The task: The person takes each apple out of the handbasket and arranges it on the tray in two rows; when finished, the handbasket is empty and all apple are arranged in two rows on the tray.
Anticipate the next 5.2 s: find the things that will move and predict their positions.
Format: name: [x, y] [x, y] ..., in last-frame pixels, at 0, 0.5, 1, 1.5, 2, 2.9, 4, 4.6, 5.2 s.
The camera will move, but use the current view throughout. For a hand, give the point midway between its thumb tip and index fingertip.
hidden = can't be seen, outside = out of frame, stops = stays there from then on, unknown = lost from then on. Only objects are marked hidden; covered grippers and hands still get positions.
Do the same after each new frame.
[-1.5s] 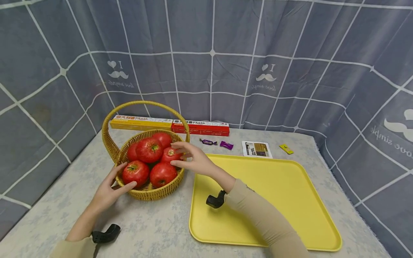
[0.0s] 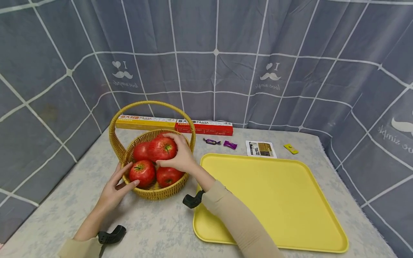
red apple: [163, 149] [206, 140] [216, 151] [213, 158] stops
red apple: [169, 176] [169, 176] [169, 176] [169, 176] [169, 176] [169, 176] [165, 175] [193, 154] [240, 147]
right hand: [157, 148] [202, 137] [212, 147] [209, 154] [211, 138] [169, 161] [158, 173] [190, 144] [240, 136]

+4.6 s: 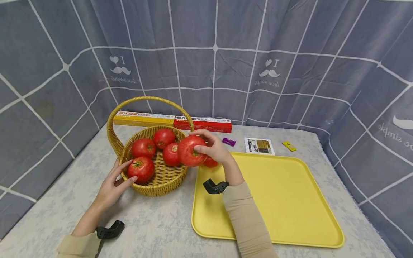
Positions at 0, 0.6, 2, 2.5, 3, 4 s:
red apple: [192, 150] [239, 144] [255, 159] stops
red apple: [172, 154] [172, 154] [172, 154] [172, 154] [173, 154] [162, 155]
right hand: [189, 141] [238, 133] [258, 126] [204, 128] [166, 149] [158, 153]

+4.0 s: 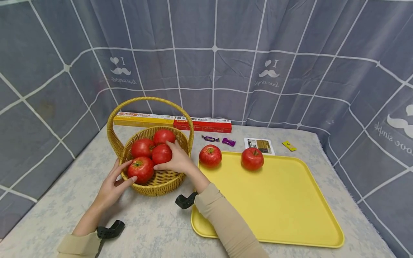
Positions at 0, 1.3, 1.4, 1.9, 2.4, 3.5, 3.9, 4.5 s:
red apple: [162, 155] [188, 150] [206, 143] [277, 139] [291, 153] [295, 161] stops
right hand: [158, 153] [183, 149] [201, 142] [273, 134] [290, 147] [299, 122] [224, 131] [167, 158]

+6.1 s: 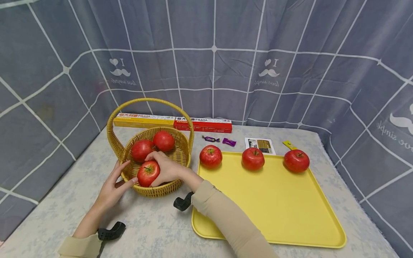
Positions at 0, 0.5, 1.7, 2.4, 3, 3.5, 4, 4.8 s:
red apple: [149, 173] [186, 172] [202, 208] stops
red apple: [142, 150] [142, 150] [142, 150] [142, 150] [142, 150] [142, 150] [139, 165] [143, 174]
red apple: [164, 141] [164, 141] [164, 141] [164, 141] [163, 140] [158, 142] [147, 147] [147, 147]
right hand: [146, 173] [181, 172] [180, 157] [144, 128] [157, 134] [156, 138] [141, 161] [140, 172]

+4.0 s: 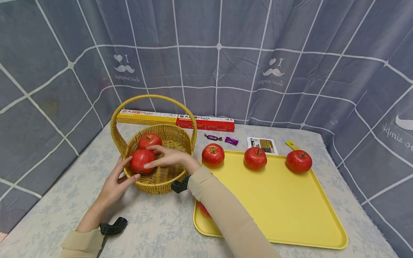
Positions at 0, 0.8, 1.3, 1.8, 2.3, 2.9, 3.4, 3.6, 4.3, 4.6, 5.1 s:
red apple: [143, 161] [146, 170] [157, 146] [229, 140] [271, 182] [266, 202] stops
right hand: [144, 158] [142, 169] [155, 145] [223, 140] [266, 184] [262, 202] [214, 121] [181, 106] [151, 135] [150, 140] [148, 147]

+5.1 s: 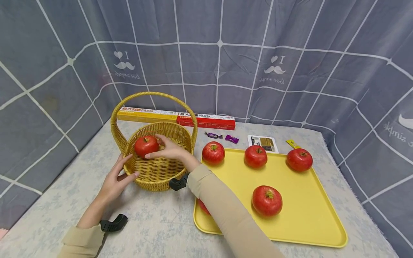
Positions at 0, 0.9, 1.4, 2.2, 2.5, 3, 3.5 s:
red apple: [146, 147] [145, 168] [156, 168] [256, 157] [299, 165] [317, 198] [317, 201]
right hand: [148, 145] [143, 164] [150, 167] [252, 157] [296, 165] [315, 195] [315, 193]

